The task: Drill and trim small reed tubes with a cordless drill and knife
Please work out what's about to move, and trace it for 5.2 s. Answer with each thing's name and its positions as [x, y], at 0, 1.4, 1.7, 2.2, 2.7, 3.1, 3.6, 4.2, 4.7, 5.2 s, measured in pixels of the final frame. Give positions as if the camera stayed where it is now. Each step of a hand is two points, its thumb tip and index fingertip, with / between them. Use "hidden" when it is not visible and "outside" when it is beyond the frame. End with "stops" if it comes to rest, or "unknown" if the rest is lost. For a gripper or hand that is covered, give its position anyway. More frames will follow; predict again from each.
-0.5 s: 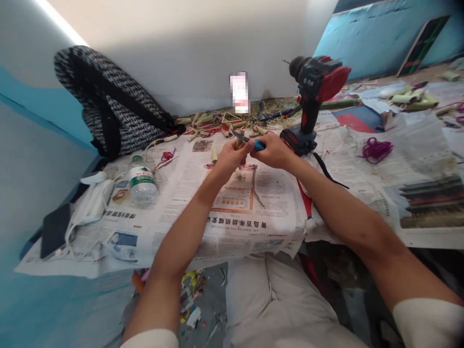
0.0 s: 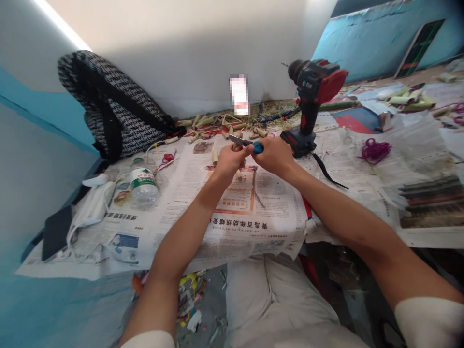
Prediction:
blue utility knife: [257, 148] [256, 154] [256, 147] [258, 144] [264, 149] [262, 147] [264, 149] [263, 157] stops
left hand: [262, 141]/[237, 152] [259, 143]/[231, 153] [256, 142]/[233, 153] [258, 138]/[234, 152] [264, 152]/[237, 156] [260, 145]/[234, 155] [262, 147]/[235, 153] [266, 155]/[241, 159] [265, 159]/[242, 163] [266, 152]/[242, 157]
right hand: [252, 149]/[257, 153] [241, 167]/[241, 167] [251, 148]/[252, 152] [264, 142]/[261, 138] [245, 163]/[260, 158] [251, 156]/[259, 156] [255, 161]/[261, 159] [252, 174]/[262, 170] [253, 177]/[266, 171] [250, 171]/[261, 166]

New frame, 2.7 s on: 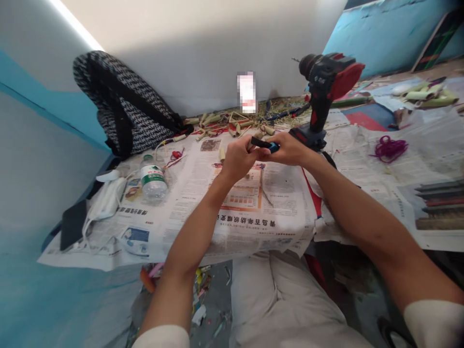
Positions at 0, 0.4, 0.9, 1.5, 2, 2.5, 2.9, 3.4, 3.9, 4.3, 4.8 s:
blue utility knife: [273, 147] [271, 145] [273, 147] [273, 155] [272, 156] [271, 153] [278, 141] [281, 139] [281, 134] hidden hidden
short pale green reed tube: [250, 146] [246, 141] [247, 139] [253, 151] [252, 151] [250, 148] [241, 136] [249, 137] [272, 149] hidden hidden
left hand: [274, 150]/[246, 154] [270, 143]/[243, 153] [272, 145]/[244, 151] [276, 153]/[250, 157] [275, 157]/[251, 160] [276, 150]/[251, 155] [260, 133]/[243, 146] [251, 120]/[263, 139] [211, 117]/[255, 115] [206, 118]/[255, 119] [209, 118]/[253, 119]
right hand: [254, 161]/[269, 156] [260, 154]/[267, 154] [263, 159]/[269, 157] [261, 172]/[271, 168] [261, 175]/[275, 170] [259, 169]/[270, 164] [258, 143]/[268, 142] [257, 134]/[266, 134] [266, 130]/[275, 119] [256, 140]/[252, 114] [255, 151]/[239, 132]

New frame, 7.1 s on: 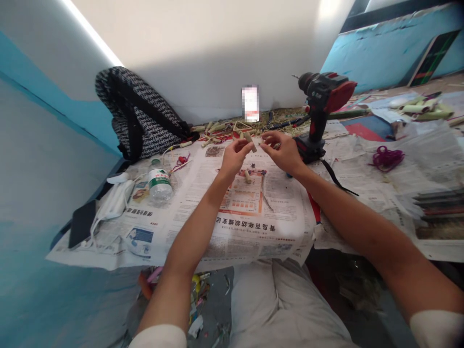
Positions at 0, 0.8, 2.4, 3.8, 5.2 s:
red and black cordless drill: [321, 105] [323, 102] hidden [291, 137] [283, 148]
short pale green reed tube: [249, 142] [235, 139] [234, 135] [236, 136] [235, 139]
left hand: [255, 141]/[251, 143] [236, 135]/[235, 138] [237, 134]/[235, 134] [240, 139]/[237, 138] [240, 137]/[238, 134]
right hand: [260, 144]/[261, 136] [319, 109]/[324, 112] unknown

